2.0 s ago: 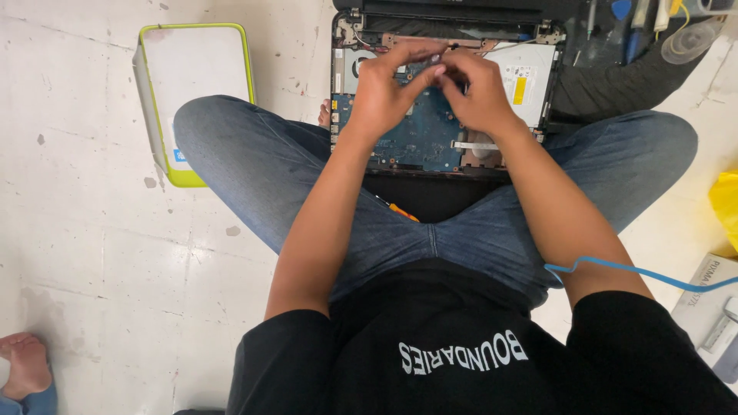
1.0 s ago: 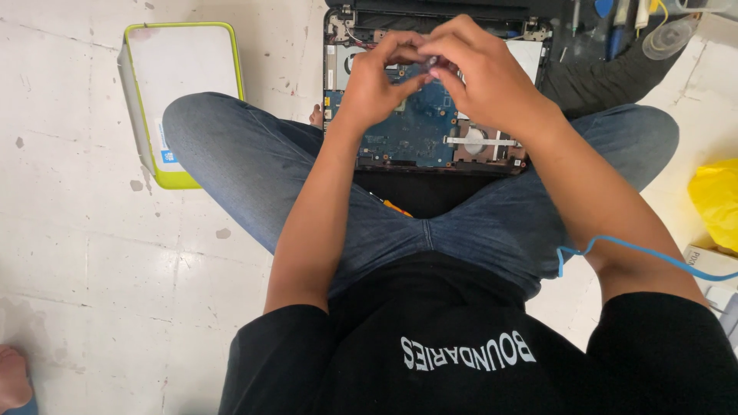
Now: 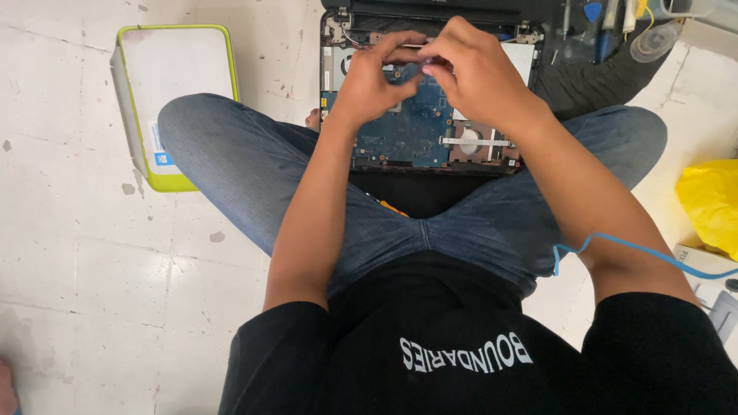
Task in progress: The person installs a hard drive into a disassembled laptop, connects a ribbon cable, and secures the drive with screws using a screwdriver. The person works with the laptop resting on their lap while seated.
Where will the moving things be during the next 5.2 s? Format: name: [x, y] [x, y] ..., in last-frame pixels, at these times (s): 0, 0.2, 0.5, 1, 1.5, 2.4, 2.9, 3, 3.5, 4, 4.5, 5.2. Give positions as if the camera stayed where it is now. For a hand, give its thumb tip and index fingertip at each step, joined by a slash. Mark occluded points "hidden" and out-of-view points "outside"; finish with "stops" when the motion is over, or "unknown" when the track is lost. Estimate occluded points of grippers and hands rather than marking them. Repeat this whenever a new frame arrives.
clear-handled screwdriver with red collar: [427, 61] [422, 63] [421, 59] [422, 63] [470, 65] [486, 97] [483, 104] [483, 104] [480, 105] [470, 98] [474, 107] [468, 103]
left hand: [419, 87]/[422, 37] [420, 89]/[422, 37] [413, 90]/[420, 44] [405, 84]/[413, 55] [437, 97]/[439, 70] [439, 117]/[457, 81] [441, 118]/[450, 85] [441, 118]/[451, 84] [436, 114]/[451, 74] [451, 113]/[453, 103] [450, 126]/[458, 98] [448, 124]/[459, 90]
right hand: [428, 70]/[426, 57] [408, 72]/[436, 57] [417, 65]/[429, 56] [420, 73]/[422, 57] [465, 76]/[470, 55] [489, 99]/[498, 84] [484, 109]/[493, 93] [485, 109]/[493, 93] [473, 109]/[490, 102] [465, 110]/[484, 94] [467, 112]/[488, 105] [477, 111]/[474, 98]

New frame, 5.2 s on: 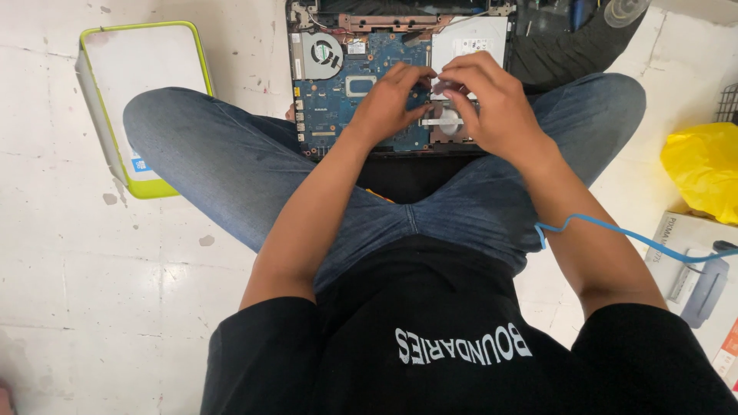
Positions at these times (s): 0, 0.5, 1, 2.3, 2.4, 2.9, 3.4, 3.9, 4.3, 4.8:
clear-handled screwdriver with red collar: [441, 85] [436, 78] [448, 84] [459, 81] [452, 88] [451, 84] [450, 85] [455, 75] [448, 75] [447, 80]
left hand: [424, 109]/[432, 73] [451, 108]/[445, 72] [456, 109]/[447, 48] [447, 98]/[458, 55] [447, 100]/[457, 53] [446, 96]/[460, 54] [446, 100]/[455, 55] [451, 92]/[463, 49] [449, 90]/[463, 49] [443, 94]/[459, 51]
right hand: [448, 91]/[443, 77] [443, 82]/[463, 84] [453, 85]/[466, 80] [443, 91]/[463, 77] [453, 96]/[450, 72] [460, 90]/[454, 70] [456, 87]/[450, 76] [450, 80]/[455, 63] [450, 78]/[448, 63] [452, 82]/[450, 67]

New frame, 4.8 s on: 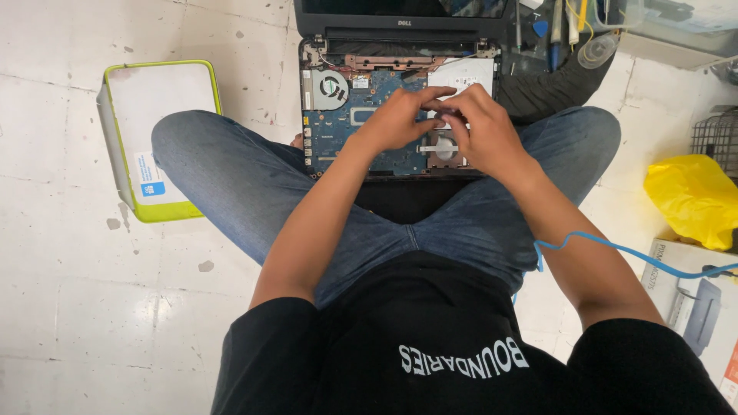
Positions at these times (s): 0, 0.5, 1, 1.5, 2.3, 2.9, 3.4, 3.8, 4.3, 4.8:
left hand: [438, 126]/[451, 90] [440, 129]/[453, 94] [444, 134]/[455, 94] [443, 131]/[449, 97] [436, 123]/[446, 86] [415, 123]/[409, 104] [415, 125]/[408, 111] [415, 126]/[407, 114] [415, 126]/[405, 104] [418, 126]/[411, 94]
right hand: [446, 116]/[444, 103] [443, 116]/[446, 107] [445, 117]/[456, 106] [441, 119]/[459, 111] [445, 115]/[452, 102] [445, 120]/[450, 110] [444, 122]/[444, 112] [443, 117]/[445, 103] [438, 114]/[453, 104] [451, 122]/[443, 111]

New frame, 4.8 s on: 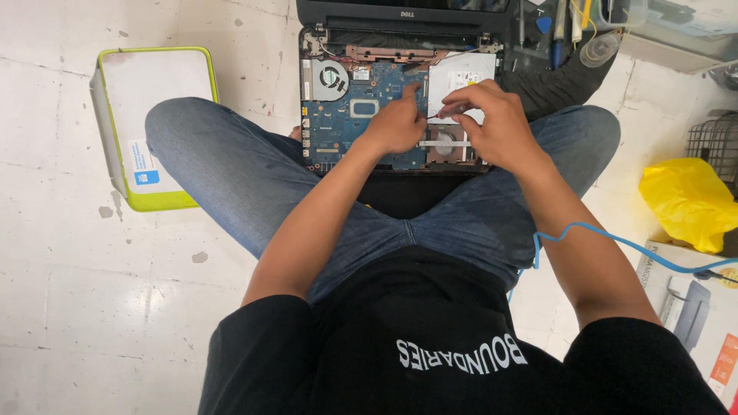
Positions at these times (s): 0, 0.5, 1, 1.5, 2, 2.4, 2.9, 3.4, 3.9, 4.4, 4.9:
clear-handled screwdriver with red collar: [452, 110] [451, 111] [451, 105] [457, 107] [483, 96] [470, 135] [487, 142] [477, 139] [483, 132] stops
left hand: [420, 119]/[414, 86] [420, 121]/[417, 117] [426, 119]/[421, 116] [424, 118]/[419, 116] [400, 108]/[397, 92] [393, 112]/[399, 100] [398, 115]/[395, 104] [411, 132]/[407, 109] [414, 128]/[409, 105] [413, 121]/[406, 101] [416, 125]/[414, 105]
right hand: [454, 115]/[446, 103] [466, 117]/[452, 110] [459, 109]/[459, 96] [473, 109]/[479, 92] [503, 97]/[526, 81] [488, 145]/[513, 132] [501, 156]/[529, 146] [497, 152]/[524, 143] [506, 145]/[534, 141] [504, 146]/[533, 141] [511, 150]/[541, 147]

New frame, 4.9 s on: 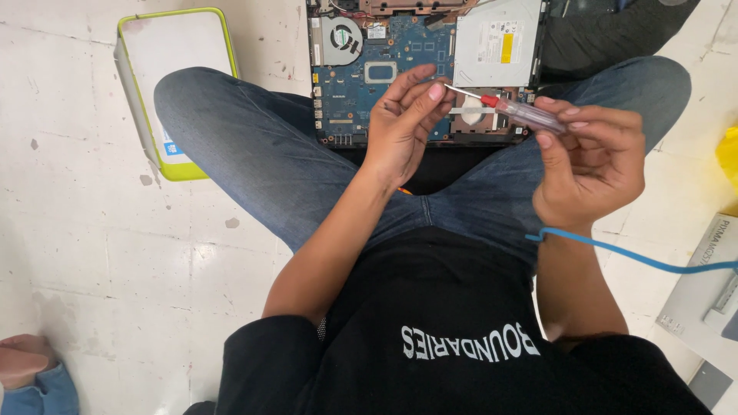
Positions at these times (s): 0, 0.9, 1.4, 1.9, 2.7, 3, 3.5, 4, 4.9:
clear-handled screwdriver with red collar: [514, 108] [531, 85] [478, 63] [467, 65] [466, 71] [478, 93] [473, 126] [464, 132] [446, 138]
left hand: [434, 94]/[433, 68] [460, 94]/[471, 51] [417, 94]/[447, 49] [417, 104]/[436, 56] [416, 110]/[427, 54] [423, 128]/[439, 70] [424, 151]/[443, 99] [420, 145]/[440, 98] [428, 131]/[435, 119]
right hand: [545, 127]/[583, 126] [548, 91]/[593, 77] [483, 68]/[500, 49] [468, 72]/[479, 54] [469, 76]/[478, 58] [478, 102]/[490, 83] [472, 125]/[483, 114] [460, 132]/[472, 124] [452, 143]/[451, 136]

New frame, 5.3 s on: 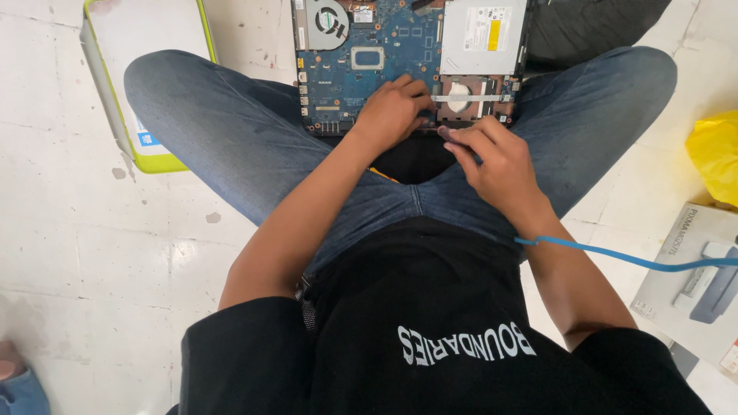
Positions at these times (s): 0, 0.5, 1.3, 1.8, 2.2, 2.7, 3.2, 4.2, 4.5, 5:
clear-handled screwdriver with red collar: [444, 133] [449, 132] [470, 125] [498, 116] [529, 107] [546, 108] [571, 106] [576, 112] stops
right hand: [449, 142]/[453, 136] [457, 137]/[457, 131] [470, 127]/[477, 114] [499, 117]/[513, 102] [534, 109]/[552, 97] [549, 115]/[572, 100] [580, 113]/[608, 104] [586, 115]/[613, 110] stops

